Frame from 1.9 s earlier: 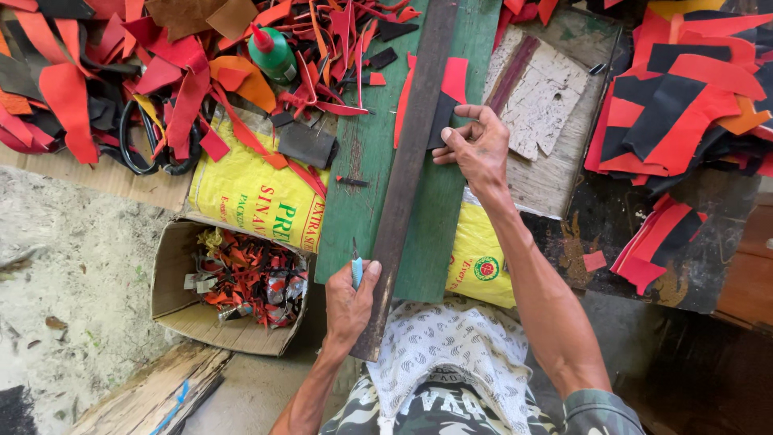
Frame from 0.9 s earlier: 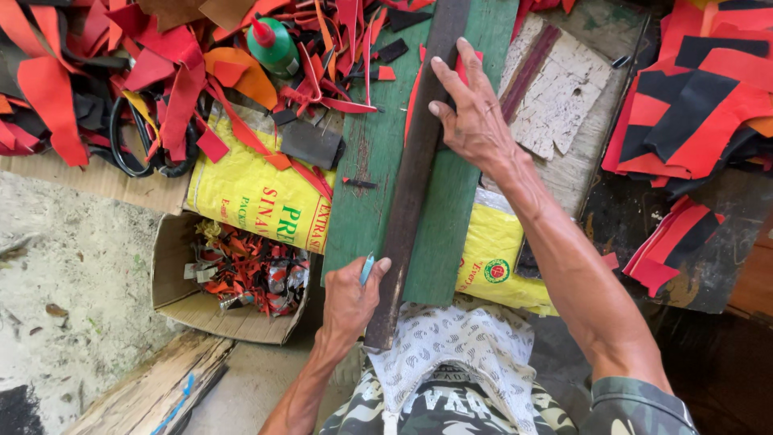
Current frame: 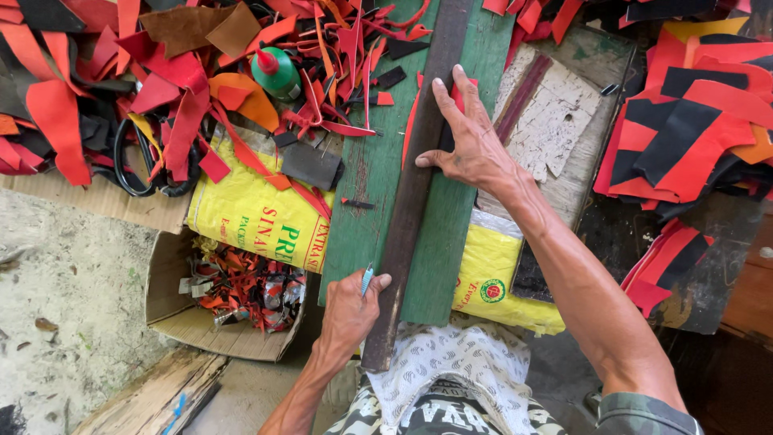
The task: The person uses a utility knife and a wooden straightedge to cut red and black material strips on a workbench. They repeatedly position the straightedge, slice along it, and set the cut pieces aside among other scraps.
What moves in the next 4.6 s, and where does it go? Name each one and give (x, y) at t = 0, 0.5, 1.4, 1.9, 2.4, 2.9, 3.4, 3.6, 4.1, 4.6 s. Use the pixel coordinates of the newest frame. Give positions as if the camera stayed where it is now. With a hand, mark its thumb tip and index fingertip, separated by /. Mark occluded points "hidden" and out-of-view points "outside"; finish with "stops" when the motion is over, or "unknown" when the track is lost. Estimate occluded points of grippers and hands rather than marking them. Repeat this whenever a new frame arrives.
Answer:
light blue utility knife: (367, 279) (371, 280) (327, 246) (410, 115) (416, 101) (415, 102) (410, 127) (403, 157) (391, 191) (414, 98)
left hand: (379, 275)/(377, 283) (383, 280)/(374, 290) (339, 244)/(335, 234) (412, 114)/(417, 105) (418, 94)/(420, 94) (415, 99)/(417, 110) (408, 127)/(412, 126) (403, 156)/(404, 147) (392, 194)/(398, 187) (417, 94)/(418, 90)
right hand: (418, 167)/(439, 81) (418, 168)/(438, 79) (414, 172)/(437, 83) (433, 163)/(435, 83) (425, 167)/(435, 85) stops

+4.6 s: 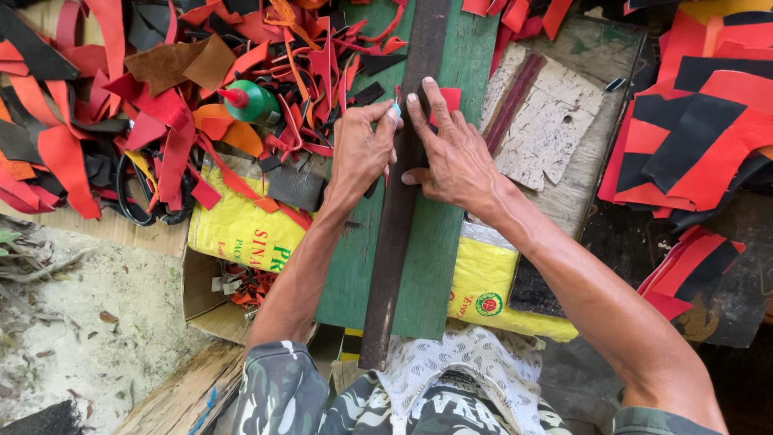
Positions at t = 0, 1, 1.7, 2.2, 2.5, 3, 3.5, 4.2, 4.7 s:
light blue utility knife: (395, 112) (389, 161) (376, 151) (394, 116) (395, 114) (396, 119) (392, 136) (367, 155) (355, 122)
left hand: (395, 109)/(399, 102) (382, 162)/(392, 143) (378, 154)/(382, 139) (395, 112)/(399, 106) (392, 110)/(403, 121) (392, 114)/(402, 122) (389, 139)/(396, 155) (386, 157)/(373, 153) (369, 118)/(356, 122)

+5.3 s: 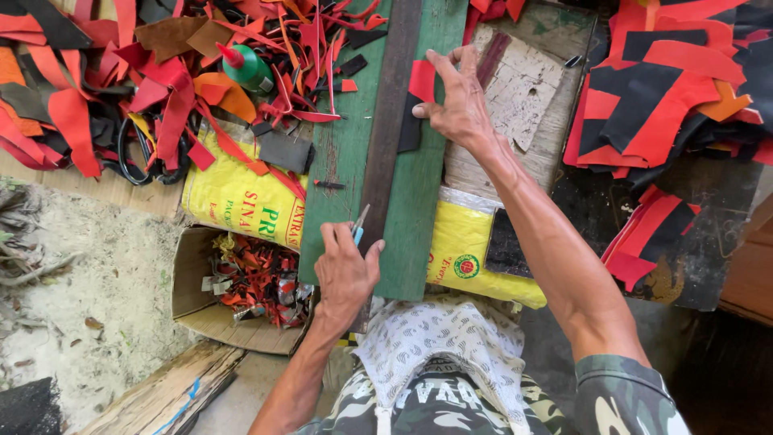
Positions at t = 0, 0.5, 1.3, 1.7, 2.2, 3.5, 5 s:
long dark straightedge: (383, 151) (348, 142) (369, 132) (373, 138) (367, 156) (358, 155) (358, 146)
light blue utility knife: (359, 231) (287, 233) (328, 215) (334, 219) (330, 220) (312, 224) (310, 226)
red and black patchwork piece: (415, 103) (415, 96) (654, 106) stops
red, black and brown patchwork piece: hidden hidden outside outside outside (496, 128) (517, 118)
left hand: (381, 243)/(350, 225) (312, 229)/(306, 226) (356, 216)/(330, 221) (360, 218)/(331, 224) (357, 218)/(331, 222) (346, 225)/(322, 226) (344, 227)/(320, 229)
right hand: (418, 112)/(431, 54) (449, 85)/(468, 57) outside outside outside (498, 150)/(516, 135) (524, 139)/(535, 127)

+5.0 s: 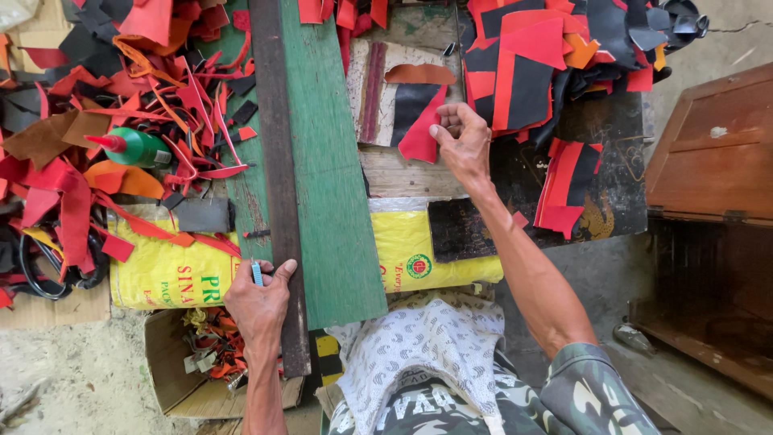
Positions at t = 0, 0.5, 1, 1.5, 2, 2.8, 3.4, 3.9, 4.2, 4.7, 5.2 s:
long dark straightedge: (280, 181) (280, 184) (280, 185) (279, 185) (281, 182) (280, 186) (282, 185) (281, 207) (300, 214) (329, 206) (321, 210)
light blue utility knife: (257, 273) (256, 273) (256, 273) (256, 272) (269, 274) (276, 285) (271, 279) (251, 287) (276, 295) (314, 298) (308, 302)
red, black and brown patchwork piece: (418, 111) (417, 111) (415, 109) (420, 109) (419, 108) (420, 105) (420, 106) (367, 120) (330, 130) (303, 121) (305, 125)
left hand: (292, 263)/(269, 273) (292, 263)/(269, 272) (291, 263)/(268, 272) (291, 263)/(269, 272) (293, 266)/(268, 270) (303, 278)/(269, 279) (300, 277)/(269, 280) (273, 279)/(276, 275) (296, 283)/(306, 279) (329, 285)/(333, 284) (319, 287)/(323, 292)
right hand: (433, 127)/(439, 113) (438, 124)/(438, 113) (447, 108)/(441, 101) (433, 123)/(439, 111) (429, 126)/(436, 113) (406, 148)/(437, 109) (413, 139)/(438, 107) (396, 128)/(402, 104) (354, 141)/(350, 122) (337, 131)/(336, 110) (336, 136)/(332, 103)

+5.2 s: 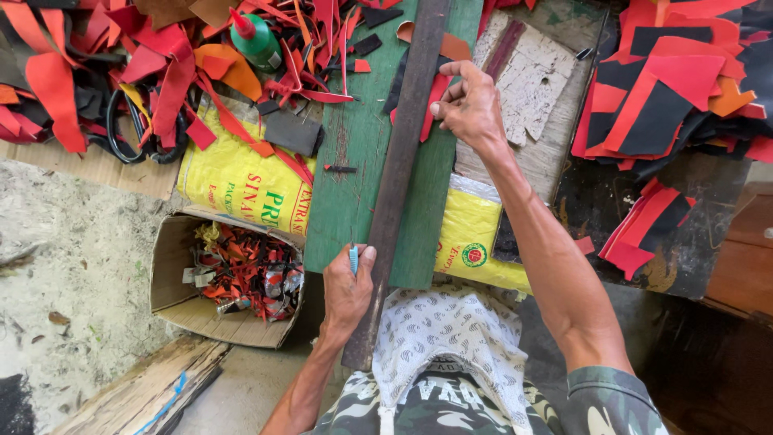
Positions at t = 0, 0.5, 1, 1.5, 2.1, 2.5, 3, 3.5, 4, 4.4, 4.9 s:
long dark straightedge: (397, 173) (399, 165) (398, 175) (397, 175) (396, 173) (395, 174) (395, 169) (387, 169) (383, 166) (353, 168) (349, 167)
light blue utility knife: (354, 257) (356, 259) (352, 272) (346, 272) (344, 271) (345, 269) (344, 270) (329, 265) (325, 262) (292, 257) (289, 257)
left hand: (371, 247)/(370, 253) (372, 249)/(369, 258) (366, 262)/(358, 276) (363, 263)/(362, 269) (363, 260)/(360, 270) (365, 260)/(360, 276) (363, 261)/(357, 274) (350, 259)/(353, 269) (345, 257)/(348, 265) (313, 253)/(318, 256) (310, 254)/(315, 262)
right hand: (435, 106)/(444, 72) (442, 97)/(448, 65) (437, 122)/(433, 60) (435, 127)/(442, 54) (435, 125)/(437, 56) (433, 127)/(438, 52) (441, 104)/(455, 56) (435, 110)/(455, 94) (433, 97)/(463, 62) (426, 97)/(448, 68) (442, 97)/(462, 69)

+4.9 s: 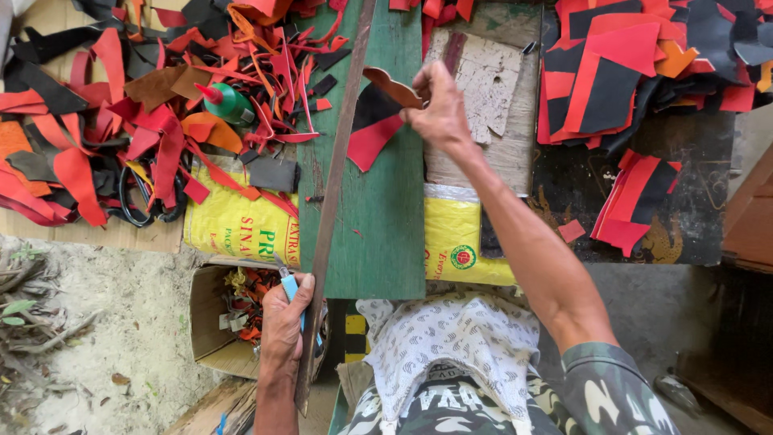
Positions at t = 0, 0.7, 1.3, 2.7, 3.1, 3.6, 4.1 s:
long dark straightedge: (332, 193) (349, 173) stops
light blue utility knife: (289, 285) (311, 279) (315, 275) stops
red, black and brown patchwork piece: (378, 117) (507, 97) (501, 106) (492, 115) stops
left hand: (308, 280)/(315, 287) (325, 268)/(321, 272) (329, 267)/(316, 278) stops
right hand: (408, 113)/(420, 84) (532, 76)/(519, 44) (521, 89)/(517, 62) (488, 154)/(485, 148) (493, 159)/(482, 152) (510, 153)/(482, 156) (500, 159)/(479, 165)

